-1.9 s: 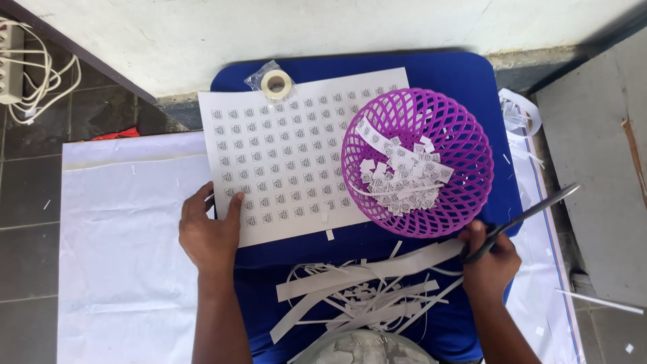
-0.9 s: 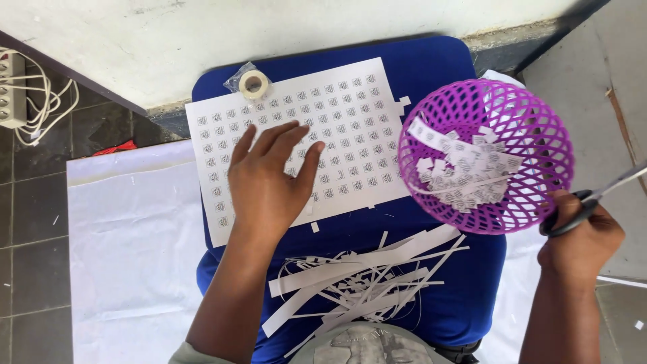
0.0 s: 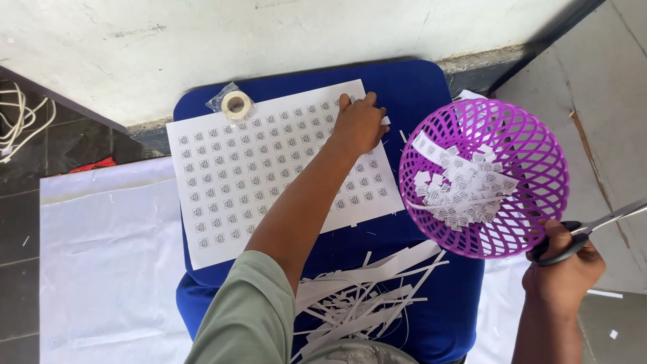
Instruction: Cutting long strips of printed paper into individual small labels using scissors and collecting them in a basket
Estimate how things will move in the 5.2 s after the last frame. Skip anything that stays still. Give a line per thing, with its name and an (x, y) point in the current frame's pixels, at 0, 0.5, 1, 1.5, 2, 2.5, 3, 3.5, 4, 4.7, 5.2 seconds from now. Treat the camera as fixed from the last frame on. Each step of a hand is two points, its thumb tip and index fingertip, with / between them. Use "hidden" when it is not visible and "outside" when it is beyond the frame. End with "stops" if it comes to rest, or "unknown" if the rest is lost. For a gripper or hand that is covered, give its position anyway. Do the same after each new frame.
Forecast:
purple plastic basket: (483, 178) (420, 207) (383, 194) (376, 191) (369, 187) stops
black-handled scissors: (588, 229) (533, 213) (488, 194) (474, 189) (458, 184) (435, 232) (436, 239) (378, 289) (382, 302) (385, 308) (387, 307)
small printed label piece: (384, 119) (386, 93) (383, 157) (383, 163) (397, 225) (385, 263) (376, 286) (349, 278) (353, 292) (358, 298) (361, 300)
left hand: (384, 125)/(379, 121) (380, 95)/(387, 98) (388, 161)/(376, 163) (383, 157)/(405, 169) (387, 225)/(400, 256) (392, 266)/(398, 245) (372, 280)/(375, 262) (346, 277)/(353, 261) (352, 289)/(354, 282) (357, 295)/(359, 287) (359, 297)/(362, 291)
right hand: (559, 226)/(552, 232) (500, 225)/(497, 222) (454, 207)/(455, 215) (440, 199)/(441, 207) (417, 212)/(415, 220) (396, 259)/(409, 251) (392, 273)/(402, 264) (350, 346)/(356, 319) (357, 356)/(368, 336) (360, 363)/(369, 341) (361, 363)/(371, 341)

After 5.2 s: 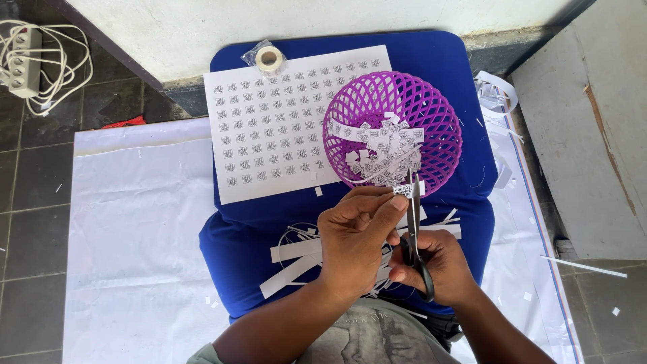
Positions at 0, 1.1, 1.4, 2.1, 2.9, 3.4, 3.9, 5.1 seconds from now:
black-handled scissors: (413, 235) (475, 206) (483, 204) (497, 205) (482, 165) (479, 165) (480, 154) (441, 212)
long printed label strip: (376, 135) (376, 135) (376, 135) (376, 135) (375, 92) (401, 117) (408, 119) (292, 183)
left hand: (396, 207)/(398, 204) (366, 223)/(371, 219) (389, 212)/(381, 202) (342, 114)/(346, 118) (349, 121)/(349, 101) (359, 139)/(376, 117) (361, 141)/(368, 134) (316, 214)/(304, 192)
right hand: (390, 281)/(398, 267) (441, 226)/(443, 232) (449, 217)/(453, 220) (462, 204)/(458, 212) (451, 173)/(445, 191) (450, 170)/(445, 191) (448, 167)/(444, 189) (411, 227)/(426, 214)

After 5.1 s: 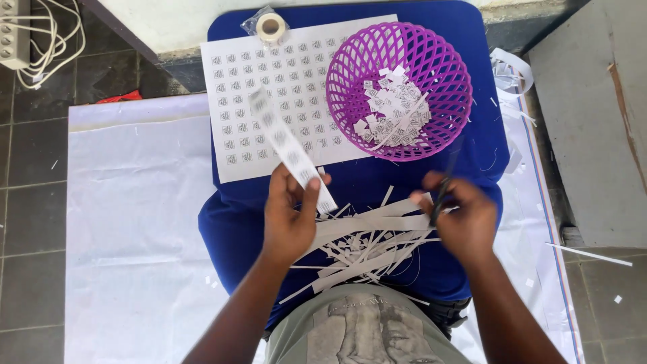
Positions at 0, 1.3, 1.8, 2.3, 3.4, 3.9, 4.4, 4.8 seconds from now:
black-handled scissors: (445, 184) (395, 215) (426, 193) (372, 215) (392, 225) (394, 229) (402, 230) (403, 231)
long printed label strip: (291, 150) (361, 188) (467, 108) (325, 121) (353, 124) (359, 134) (373, 155) (375, 153)
left hand: (316, 182)/(303, 159) (403, 289)/(390, 209) (369, 177)/(353, 166) (332, 165)/(335, 158) (357, 169)/(350, 151) (360, 171)/(351, 154) (371, 181)/(362, 162) (373, 184)/(364, 164)
right hand: (414, 199)/(430, 186) (386, 255)/(386, 228) (408, 227)/(415, 205) (368, 245)/(365, 234) (384, 276)/(385, 258) (384, 279)/(388, 262) (387, 281)/(391, 262) (384, 280)/(393, 263)

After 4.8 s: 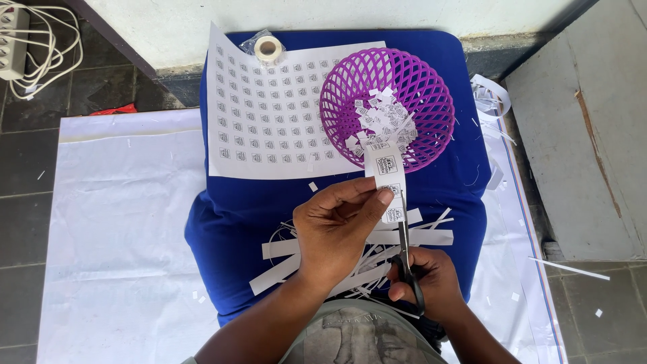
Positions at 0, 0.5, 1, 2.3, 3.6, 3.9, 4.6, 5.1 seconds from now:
black-handled scissors: (405, 249) (409, 250) (404, 250) (409, 252) (416, 251) (417, 251) (418, 251) (423, 248)
long printed label strip: (388, 172) (391, 151) (381, 121) (393, 173) (395, 162) (396, 175) (403, 168) (411, 171)
left hand: (383, 202)/(375, 182) (389, 209)/(382, 189) (383, 199)/(378, 179) (394, 214)/(389, 197) (394, 206)/(389, 185) (396, 208)/(390, 190) (400, 214)/(394, 197) (407, 225)/(402, 204)
right hand: (389, 297)/(395, 281) (391, 297)/(397, 278) (386, 297)/(396, 280) (395, 299)/(396, 280) (406, 302)/(396, 269) (407, 304)/(395, 268) (406, 300)/(398, 271) (412, 301)/(400, 265)

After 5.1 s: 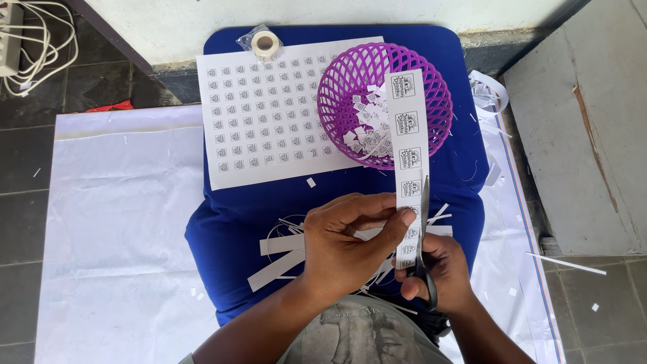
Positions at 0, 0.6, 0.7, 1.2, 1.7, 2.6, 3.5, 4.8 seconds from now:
long printed label strip: (410, 167) (414, 170) (413, 167) (414, 174) (413, 185) (412, 199) (417, 206) (401, 217)
left hand: (407, 222)/(401, 201) (409, 224)/(407, 203) (402, 213)/(395, 178) (409, 205)/(404, 182) (410, 214)/(404, 193) (407, 200)/(406, 198) (413, 211)/(409, 213) (398, 210)/(391, 216)

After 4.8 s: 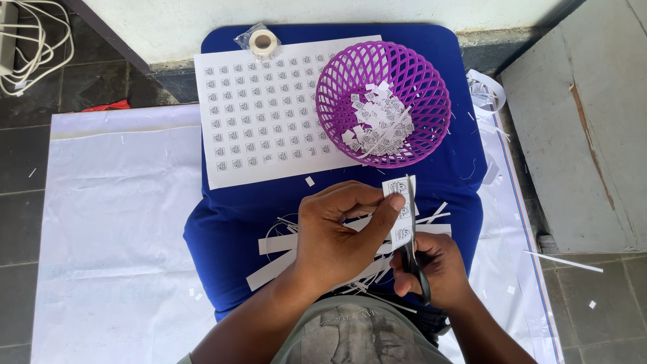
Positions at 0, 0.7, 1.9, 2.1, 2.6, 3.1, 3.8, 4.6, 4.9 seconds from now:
black-handled scissors: (411, 243) (373, 231) (475, 169) (515, 155) (471, 83) (430, 50) (408, 234) (411, 230) (412, 231)
long printed label strip: (400, 212) (328, 179) (336, 153) (363, 156) (388, 166) (377, 148) (374, 150) (391, 157) (392, 152)
left hand: (397, 205)/(390, 211) (320, 150)/(327, 150) (277, 126)/(271, 111) (288, 149)/(289, 140) (329, 215)/(327, 200) (358, 223)/(360, 216) (378, 188)/(370, 165) (391, 201)/(385, 180) (392, 202)/(387, 181)
right hand: (400, 292)/(399, 269) (363, 256)/(378, 261) (411, 202)/(418, 191) (453, 171)/(457, 164) (436, 121)/(447, 123) (396, 66)/(412, 65) (394, 284)/(391, 251) (402, 282)/(395, 247) (402, 283)/(399, 255)

